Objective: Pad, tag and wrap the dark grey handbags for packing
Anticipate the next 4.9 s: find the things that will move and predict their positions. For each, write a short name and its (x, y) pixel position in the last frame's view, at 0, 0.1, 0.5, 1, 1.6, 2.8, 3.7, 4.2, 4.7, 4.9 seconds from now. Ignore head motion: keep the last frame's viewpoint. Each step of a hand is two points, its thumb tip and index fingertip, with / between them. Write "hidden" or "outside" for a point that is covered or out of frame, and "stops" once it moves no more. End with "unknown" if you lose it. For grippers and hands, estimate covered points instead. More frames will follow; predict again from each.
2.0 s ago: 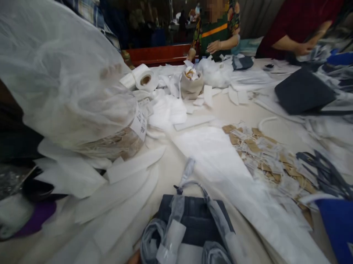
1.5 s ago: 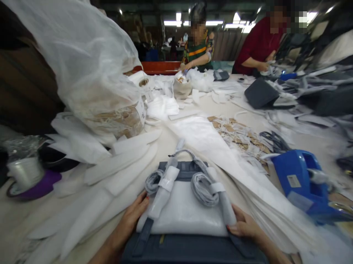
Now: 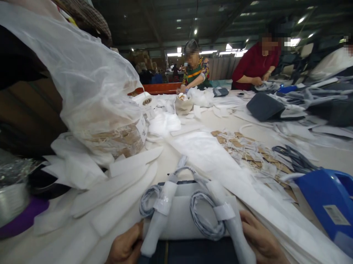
dark grey handbag: (190, 231) (190, 231) (192, 238) (190, 251) outside outside outside outside outside outside
white foam padding sheet: (186, 217) (186, 218) (187, 223) (185, 227) (183, 232) (185, 247) (184, 230) (183, 222) (183, 228) (183, 231)
right hand: (233, 234)/(231, 237) (231, 234)/(229, 237) (231, 234)/(224, 228) (242, 254)/outside outside unknown

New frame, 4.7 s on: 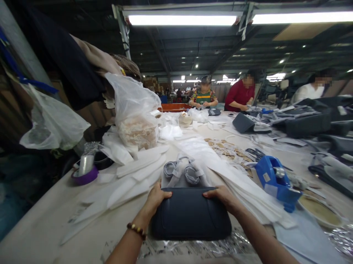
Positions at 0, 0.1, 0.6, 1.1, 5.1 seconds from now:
dark grey handbag: (189, 202) (191, 202) (193, 203) (192, 203) (189, 184)
white foam padding sheet: (184, 176) (184, 177) (186, 177) (186, 178) (188, 183)
left hand: (170, 193)/(165, 186) (171, 189)/(165, 177) (177, 175)/(175, 173) (173, 167)/(168, 166) (186, 162)/(189, 165)

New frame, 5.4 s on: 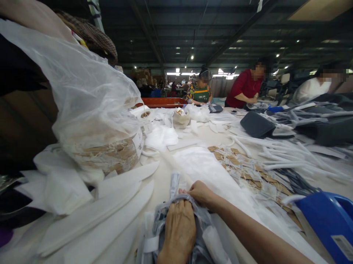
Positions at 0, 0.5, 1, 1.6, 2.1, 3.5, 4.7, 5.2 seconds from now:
dark grey handbag: (188, 246) (190, 256) outside outside outside outside outside outside
white foam padding sheet: (190, 242) (193, 252) outside outside outside outside (188, 262) (186, 259)
translucent white wrapping strip: hidden hidden hidden (175, 202) outside outside outside outside
left hand: (181, 210)/(187, 199) (183, 208)/(188, 208) (182, 201)/(186, 206) (151, 194)/(159, 186) (155, 192)/(167, 192) outside outside outside
right hand: (184, 195)/(190, 197) (196, 208)/(194, 205) (199, 242)/(197, 247) (174, 211)/(172, 215) outside unknown

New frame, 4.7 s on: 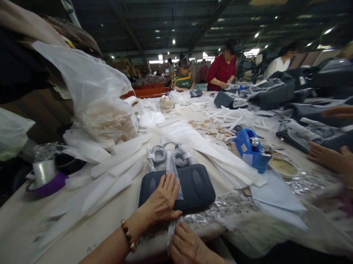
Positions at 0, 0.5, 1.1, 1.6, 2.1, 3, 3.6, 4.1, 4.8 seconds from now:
translucent white wrapping strip: (174, 180) (172, 180) (173, 172) (170, 168) (172, 180) (171, 176) (171, 177) (172, 184) (173, 187)
left hand: (178, 212)/(178, 182) (175, 216)/(178, 185) (173, 200)/(179, 185) (182, 217)/(177, 183) (176, 217)/(168, 177) (176, 215)/(168, 178) (178, 213)/(173, 180) (169, 201)/(176, 192) (175, 215)/(178, 193)
right hand: (168, 244)/(168, 252) (177, 227)/(178, 228) (181, 158)/(181, 161) (184, 182)/(170, 174) (184, 187)/(169, 176) (175, 187)/(170, 192) (174, 197)/(169, 202) (184, 211)/(171, 206) (179, 236)/(171, 240)

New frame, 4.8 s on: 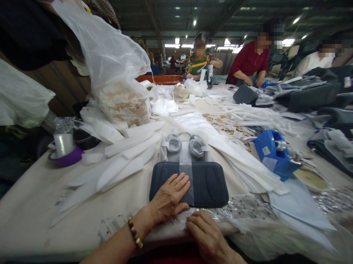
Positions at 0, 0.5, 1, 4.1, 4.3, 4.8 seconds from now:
translucent white wrapping strip: (187, 178) (187, 174) (186, 174) (184, 174) (189, 173) (185, 169)
left hand: (187, 205)/(191, 185) (187, 205)/(190, 184) (189, 205)/(190, 183) (182, 200)/(190, 197) stops
right hand: (193, 228)/(184, 229) (189, 230)/(185, 240) (191, 230)/(183, 241) (289, 185)/(289, 188) (260, 196)/(264, 206) (191, 180)/(188, 184)

